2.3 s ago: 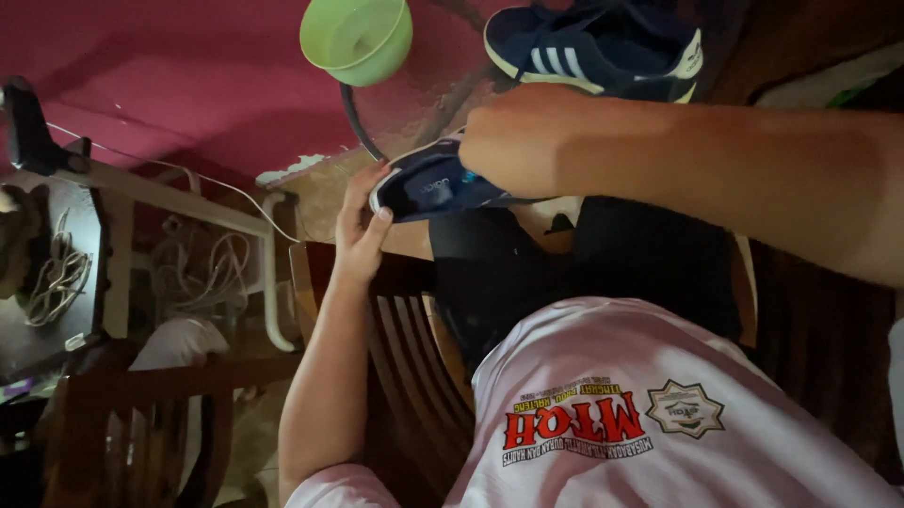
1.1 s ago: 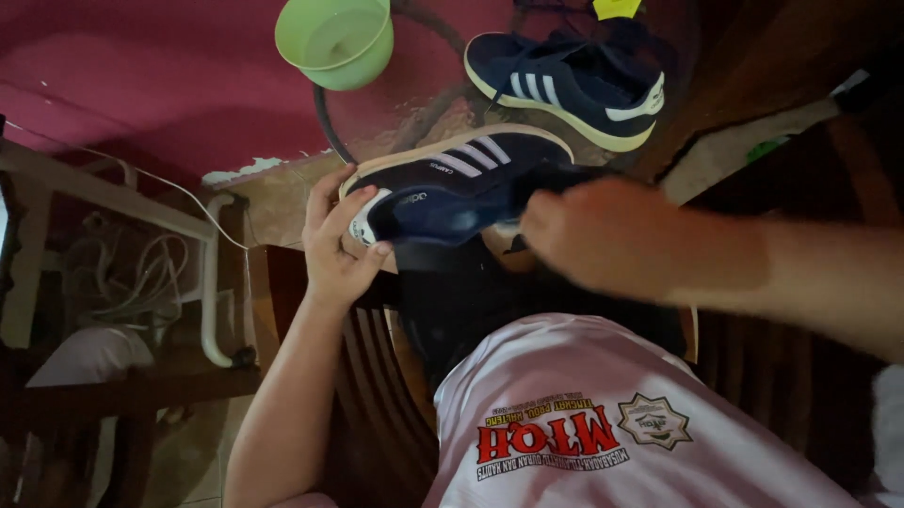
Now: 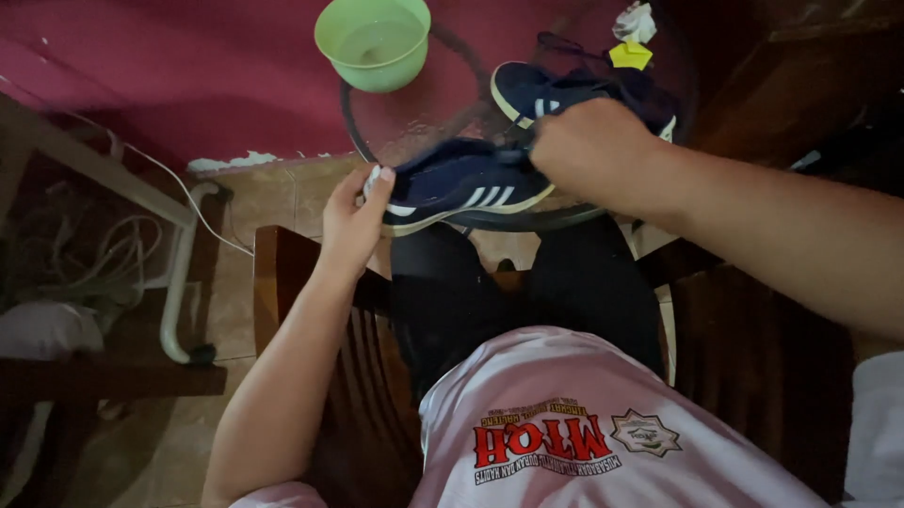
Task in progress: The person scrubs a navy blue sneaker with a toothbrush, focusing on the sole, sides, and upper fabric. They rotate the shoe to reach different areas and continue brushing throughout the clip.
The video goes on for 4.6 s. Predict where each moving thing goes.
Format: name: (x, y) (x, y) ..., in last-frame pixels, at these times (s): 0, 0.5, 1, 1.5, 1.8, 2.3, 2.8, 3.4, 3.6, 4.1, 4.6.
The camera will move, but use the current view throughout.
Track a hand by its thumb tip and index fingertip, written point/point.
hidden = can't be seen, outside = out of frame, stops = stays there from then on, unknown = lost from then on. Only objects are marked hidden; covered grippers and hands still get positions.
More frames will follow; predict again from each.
navy sneaker with white stripes, unlaced: (466, 186) (468, 185) (465, 189) (462, 189) (462, 189) (461, 188) (461, 203) (460, 210) (462, 212) (480, 183) (493, 186)
blue toothbrush: (523, 145) (515, 150) (503, 156) (479, 150) (456, 154) (464, 154) (414, 169) (406, 176) (421, 180) (504, 201) (527, 223)
left hand: (385, 171)/(389, 171) (400, 179)/(389, 171) (399, 178)/(391, 171) (387, 178)/(393, 175) (382, 179)/(388, 173) (378, 178)/(382, 167) (369, 173)/(386, 170) (376, 184)/(385, 169) (385, 191)/(390, 169) (408, 210)/(399, 166) (426, 235)/(410, 177)
right hand: (565, 155)/(566, 166) (541, 160)/(554, 160) (527, 170)/(546, 171) (524, 135)/(536, 152) (500, 133)/(501, 145) (510, 135)/(514, 157) (455, 145)/(456, 163) (452, 146)/(448, 164) (454, 157)/(460, 175) (579, 187)/(579, 204) (575, 241)/(580, 238)

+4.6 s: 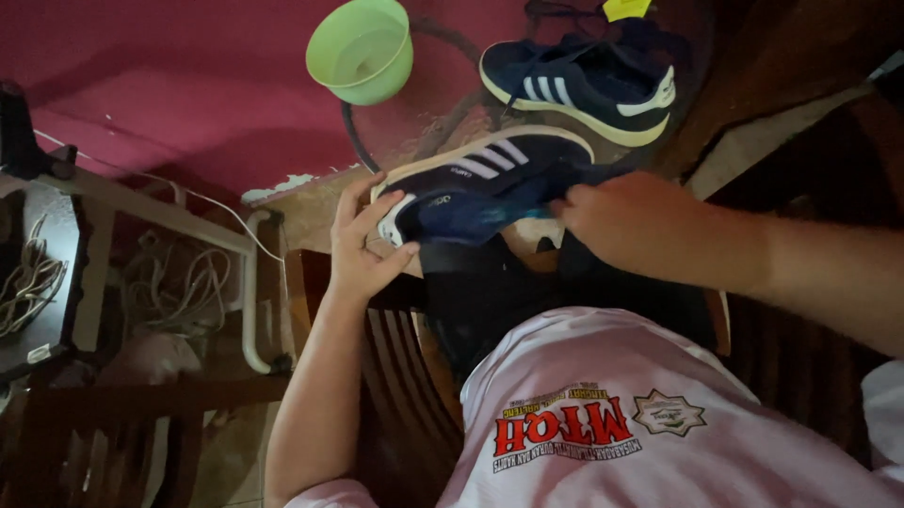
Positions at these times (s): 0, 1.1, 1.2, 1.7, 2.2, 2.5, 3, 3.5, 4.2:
navy sneaker with white stripes, unlaced: (480, 183) (482, 196) (481, 198) (498, 194) (489, 189) (486, 188) (487, 178) (483, 190) (486, 187)
blue toothbrush: (525, 213) (559, 220) (572, 216) (576, 202) (570, 205) (557, 210) (550, 219) (588, 195) (558, 200)
left hand: (421, 242)/(398, 190) (438, 259)/(417, 209) (441, 267)/(421, 216) (477, 275)/(460, 230) (466, 265)/(438, 213) (463, 267)/(433, 214) (447, 244)/(422, 196) (448, 272)/(431, 224) (453, 266)/(430, 206)
right hand: (577, 225)/(583, 221) (603, 244)/(592, 228) (625, 235)/(614, 226) (615, 224)/(604, 225) (613, 220)/(611, 225) (598, 227)/(589, 223) (589, 243)/(586, 238) (638, 201)/(612, 175) (575, 218)/(610, 230)

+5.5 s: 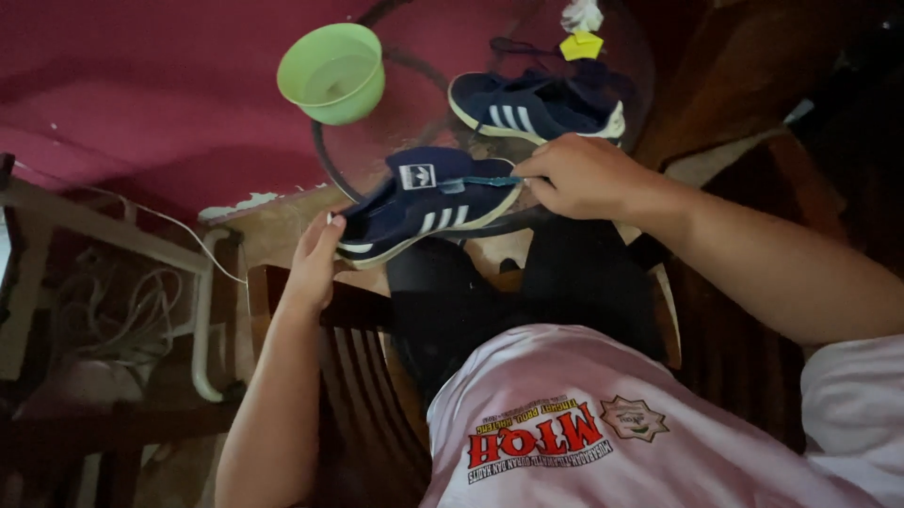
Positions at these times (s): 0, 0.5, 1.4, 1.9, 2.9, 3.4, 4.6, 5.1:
navy sneaker with white stripes, unlaced: (428, 212) (426, 209) (429, 235) (430, 238) (432, 215) (432, 217) (428, 211) (429, 208)
blue toothbrush: (487, 182) (463, 129) (436, 215) (420, 230) (417, 186) (423, 185) (415, 152) (469, 174)
left hand: (343, 216)/(351, 208) (344, 228)/(348, 201) (336, 210)/(324, 205) (347, 207)/(349, 198) (413, 235)/(389, 228) (411, 244)/(403, 230) (401, 231)/(328, 181) (391, 235)/(334, 177)
right hand: (525, 177)/(512, 175) (495, 148)/(493, 148) (457, 219)/(446, 211) (452, 225)/(456, 216) (436, 204)/(439, 189) (447, 204)/(444, 190) (440, 172)/(435, 155) (495, 199)/(490, 186)

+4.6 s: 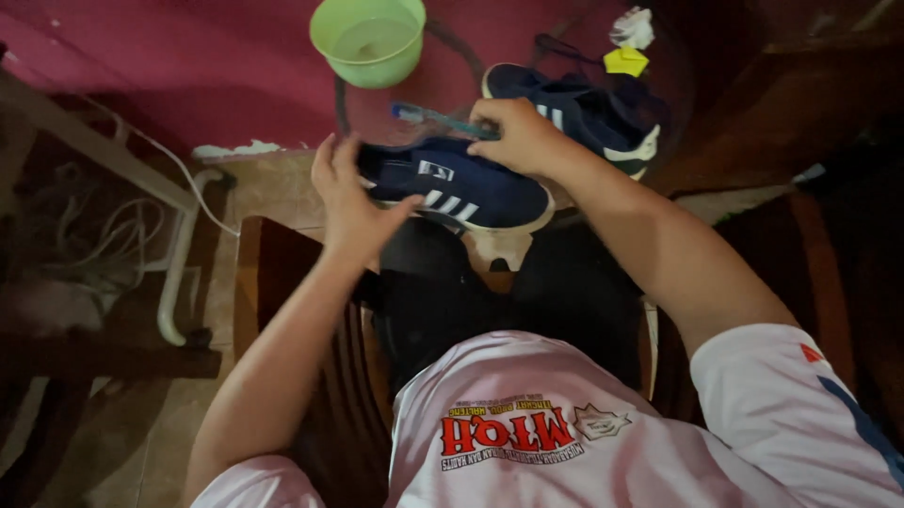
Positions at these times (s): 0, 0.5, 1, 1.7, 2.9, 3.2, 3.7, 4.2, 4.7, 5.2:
navy sneaker with white stripes, unlaced: (452, 186) (452, 185) (455, 182) (461, 176) (461, 178) (462, 179) (462, 179) (462, 179) (452, 170) (445, 168)
blue toothbrush: (449, 123) (503, 157) (541, 214) (556, 166) (486, 169) (480, 183) (494, 176) (512, 170) (549, 192) (573, 150)
left hand: (419, 202)/(356, 133) (408, 204)/(361, 131) (407, 201)/(365, 141) (405, 197)/(372, 149) (403, 198)/(373, 143) (405, 198)/(374, 143) (404, 194)/(375, 143) (406, 198)/(363, 134) (387, 179)/(374, 170) (381, 177)/(374, 173)
right hand: (471, 149)/(469, 131) (525, 189)/(521, 174) (587, 220)/(572, 202) (597, 193)/(583, 170) (535, 209)/(515, 185) (539, 201)/(512, 185) (539, 205)/(522, 189) (558, 190)/(543, 175) (580, 199)/(579, 201) (594, 184)/(591, 194)

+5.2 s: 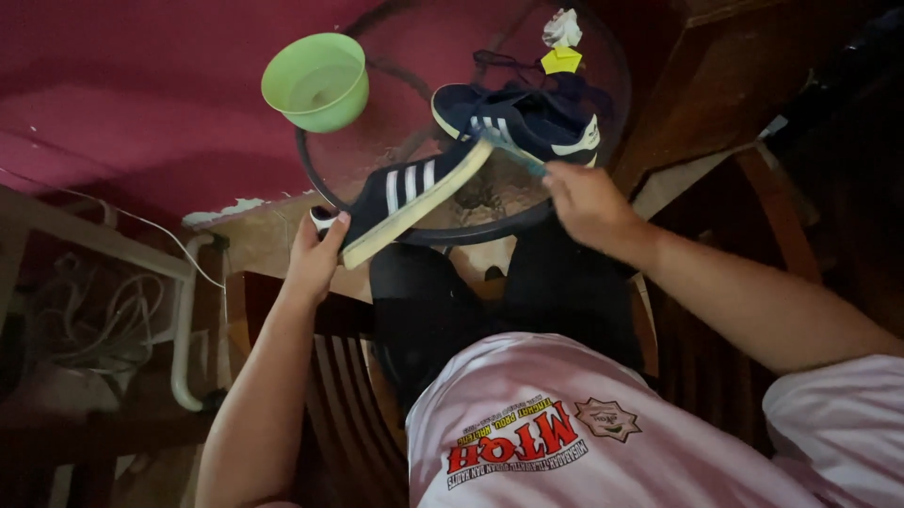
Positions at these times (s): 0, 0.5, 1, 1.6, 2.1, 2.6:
blue toothbrush: (520, 154) (482, 190) (484, 182) (455, 214) (441, 203) (455, 202)
left hand: (343, 215)/(338, 212) (354, 218)/(341, 222) (354, 222)/(342, 239) (363, 225)/(346, 230) (354, 222)/(336, 224) (361, 221)/(334, 216)
right hand: (546, 182)/(546, 192) (513, 210)/(512, 211) (520, 209)/(515, 204) (485, 226)/(489, 220) (483, 191)/(450, 189) (496, 192)/(467, 190)

